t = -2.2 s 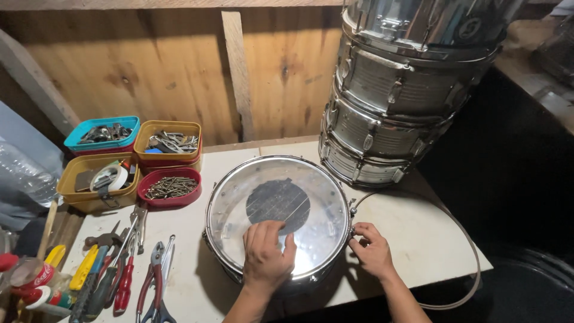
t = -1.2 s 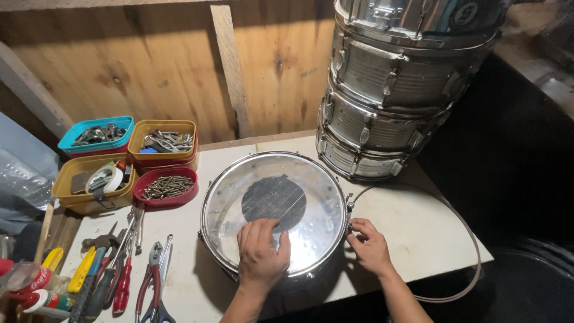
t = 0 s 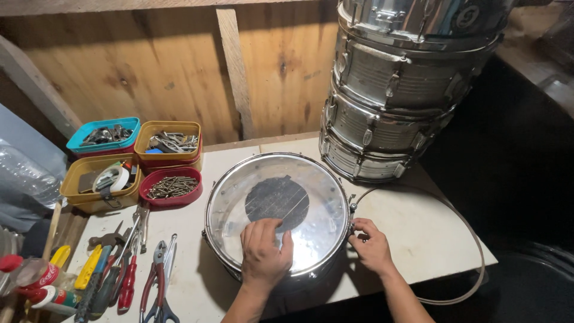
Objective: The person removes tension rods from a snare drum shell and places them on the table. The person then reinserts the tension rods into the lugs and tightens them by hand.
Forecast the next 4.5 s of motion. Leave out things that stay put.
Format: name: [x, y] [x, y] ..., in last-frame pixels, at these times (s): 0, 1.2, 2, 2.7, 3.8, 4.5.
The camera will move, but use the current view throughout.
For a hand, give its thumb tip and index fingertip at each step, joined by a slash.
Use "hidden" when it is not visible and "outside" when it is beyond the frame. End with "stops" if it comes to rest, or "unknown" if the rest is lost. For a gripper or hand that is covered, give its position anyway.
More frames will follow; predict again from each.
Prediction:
right hand: [351, 236]/[349, 234] [351, 231]/[350, 227] [351, 225]/[346, 222] [350, 236]/[351, 234] [349, 237]/[350, 232] [356, 233]/[354, 224]

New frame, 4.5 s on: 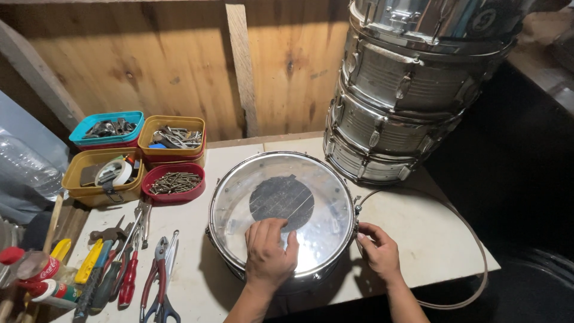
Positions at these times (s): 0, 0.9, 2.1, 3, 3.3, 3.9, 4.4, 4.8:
steel tension rod: [357, 231] [363, 222] [378, 244] [359, 234] stops
steel tension rod: [317, 276] [317, 276] [317, 276] [317, 276] [317, 276] [347, 251] [344, 241] [344, 241]
T-shaped metal drum key: hidden [374, 216] hidden [388, 245] stops
left hand: [292, 235]/[286, 224] [292, 235]/[286, 224] [293, 234]/[288, 224] [291, 234]/[288, 226] [272, 246]/[269, 243] [316, 279]/[307, 269] [325, 277]/[315, 265] [292, 233]/[286, 222]
right hand: [360, 235]/[359, 226] [368, 219]/[366, 215] [378, 239]/[376, 238] [357, 248]/[357, 243] [318, 287]/[328, 278] [348, 256]/[346, 253] [343, 245]/[341, 244] [339, 251]/[342, 244]

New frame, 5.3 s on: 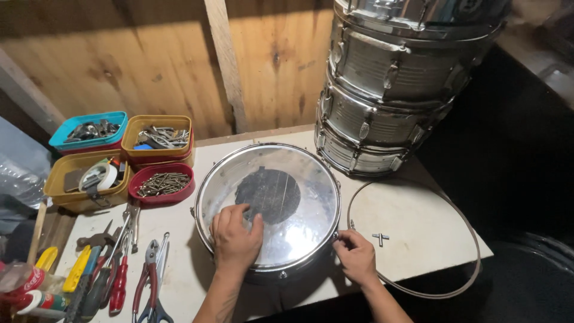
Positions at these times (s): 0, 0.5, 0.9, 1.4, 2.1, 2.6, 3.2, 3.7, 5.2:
steel tension rod: [336, 235] [332, 228] [337, 217] [336, 215] [336, 215] [335, 214] [335, 213] [336, 214] [338, 209]
left hand: [258, 217]/[248, 207] [271, 228]/[247, 210] [278, 227]/[264, 212] [259, 220]/[247, 210] stops
right hand: [336, 242]/[333, 238] [331, 233]/[330, 227] [335, 223]/[336, 212] [335, 221]/[336, 220] [335, 221]/[336, 218] [334, 224]/[335, 214] [333, 224]/[334, 214] [335, 220]/[333, 214] [335, 215]/[340, 206]

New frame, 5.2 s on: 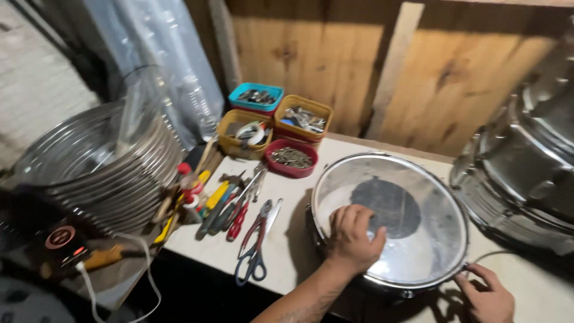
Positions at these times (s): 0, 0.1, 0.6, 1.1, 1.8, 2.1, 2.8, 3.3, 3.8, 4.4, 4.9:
right hand: [455, 272]/[465, 265] [458, 272]/[465, 271] [459, 280]/[464, 273] [460, 279]/[466, 276] [458, 280]/[462, 278] [458, 281]/[464, 273] [455, 279]/[460, 276] [459, 278]/[458, 274] [454, 281]/[462, 270] [458, 278]/[456, 272] [454, 280]/[460, 270]

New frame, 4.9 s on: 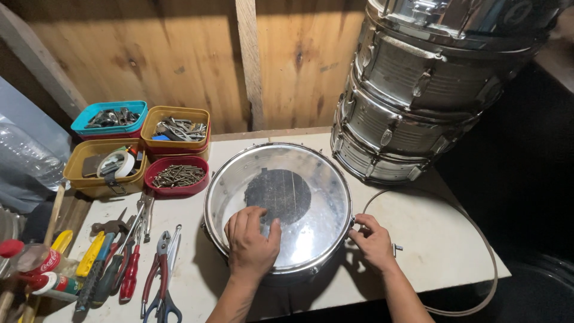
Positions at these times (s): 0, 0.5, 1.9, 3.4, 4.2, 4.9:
steel tension rod: [353, 221] [354, 221] [353, 221] [356, 215] [382, 235] [372, 238]
right hand: [349, 231]/[352, 220] [350, 231]/[352, 226] [353, 227]/[350, 222] [352, 222]/[353, 219] [380, 241]/[387, 249] [376, 237]/[379, 240]

